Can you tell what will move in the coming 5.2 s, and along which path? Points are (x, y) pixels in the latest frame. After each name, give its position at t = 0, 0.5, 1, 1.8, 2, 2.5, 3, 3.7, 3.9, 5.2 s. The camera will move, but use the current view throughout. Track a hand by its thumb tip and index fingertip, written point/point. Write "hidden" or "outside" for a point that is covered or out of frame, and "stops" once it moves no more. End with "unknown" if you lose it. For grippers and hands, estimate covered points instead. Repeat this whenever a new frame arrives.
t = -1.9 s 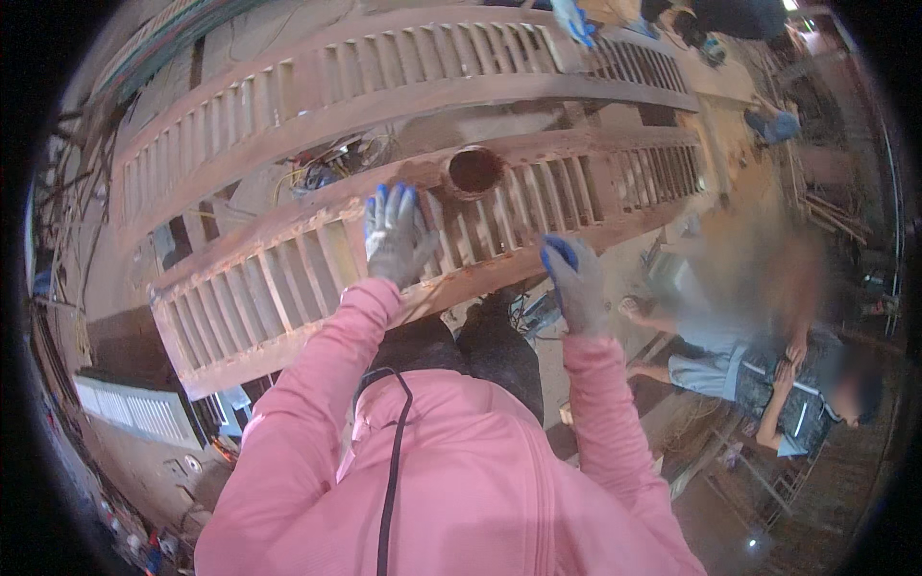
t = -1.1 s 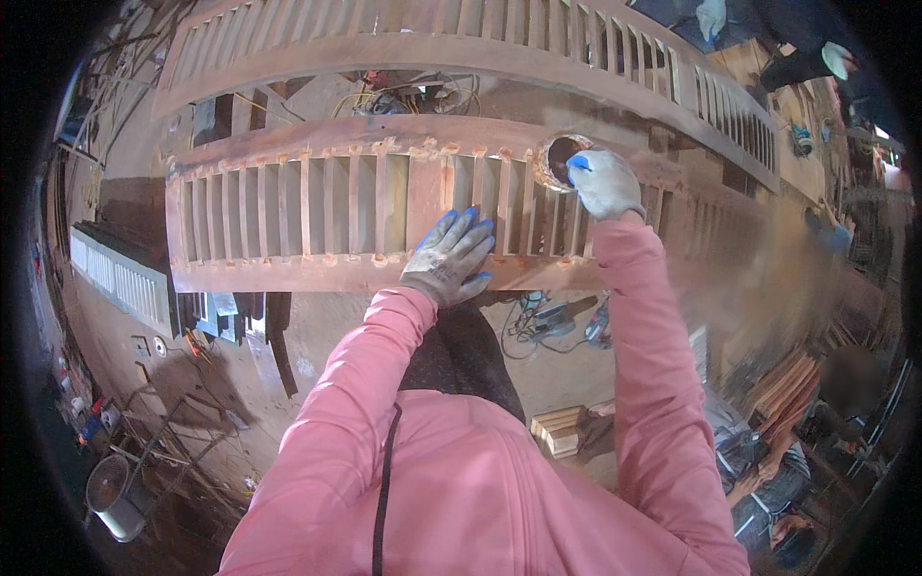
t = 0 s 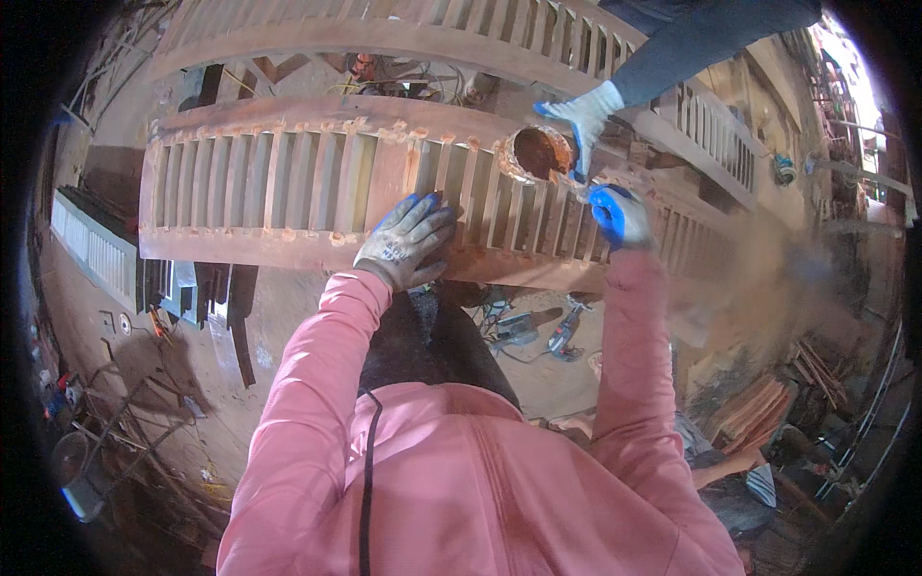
narrow putty knife: (575, 187) (461, 159) (378, 110) (382, 107) (373, 114) (364, 112) (367, 118) (363, 120) (359, 111) (366, 123)
left hand: (440, 265)/(450, 226) (359, 229)/(351, 192) (256, 197)/(229, 177) stops
right hand: (592, 196)/(590, 195) (490, 158)/(481, 158) (393, 110)/(392, 106) (385, 122)/(386, 108) (378, 132)/(384, 120) (376, 140)/(375, 117) (389, 144)/(379, 119) (386, 141)/(381, 125) (380, 131)/(378, 120) (389, 154)/(374, 128)

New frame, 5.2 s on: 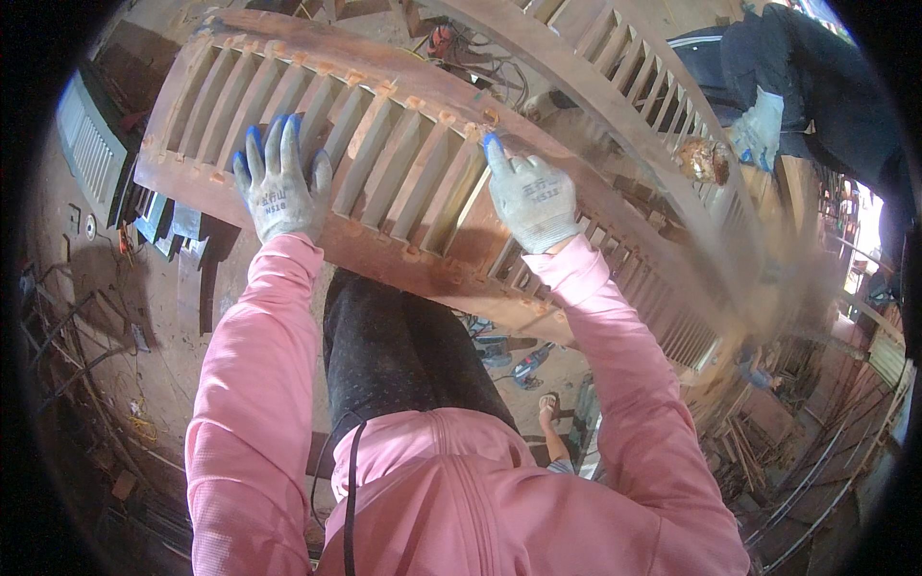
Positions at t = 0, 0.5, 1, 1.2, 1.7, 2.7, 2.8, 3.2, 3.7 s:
narrow putty knife: (487, 130) (501, 140) (500, 131) (484, 145) (474, 140) (569, 58) (562, 62) (557, 54) (553, 40)
right hand: (498, 176)/(493, 140) (516, 180)/(511, 146) (507, 176)/(507, 144) (496, 182)/(494, 154) (492, 183)/(482, 148) (576, 87)/(573, 66) (570, 94)/(565, 70) (565, 82)/(563, 76) (561, 68)/(557, 56)

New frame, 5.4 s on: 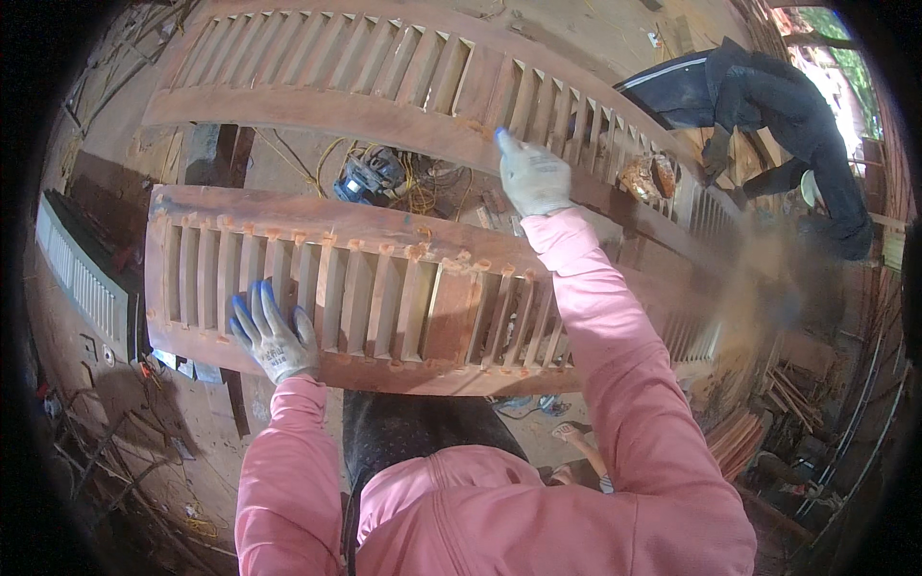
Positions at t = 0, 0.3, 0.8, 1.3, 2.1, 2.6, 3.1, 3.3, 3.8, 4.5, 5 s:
narrow putty knife: (497, 131) (533, 151) (650, 174) (659, 181) (522, 138) (517, 141) (504, 149) (514, 144) (537, 152) (538, 151) (553, 162)
right hand: (506, 162)/(497, 138) (541, 171)/(541, 148) (654, 176)/(654, 177) (672, 183)/(668, 183) (533, 145)/(532, 142) (523, 164)/(522, 148) (520, 172)/(516, 151) (521, 172)/(517, 151) (541, 176)/(540, 153) (544, 176)/(543, 161) (554, 187)/(553, 166)

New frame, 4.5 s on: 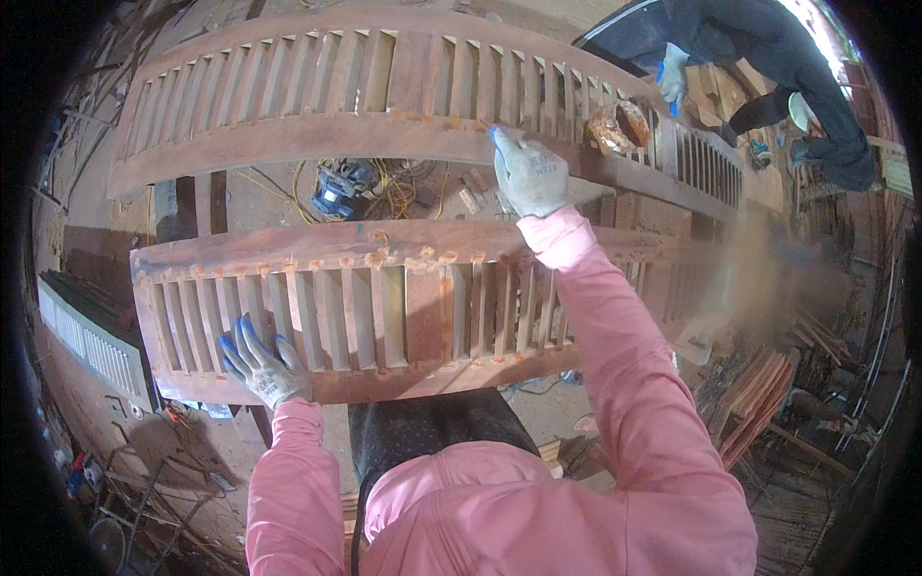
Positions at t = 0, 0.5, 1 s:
narrow putty knife: (488, 128) (510, 135) (500, 137)

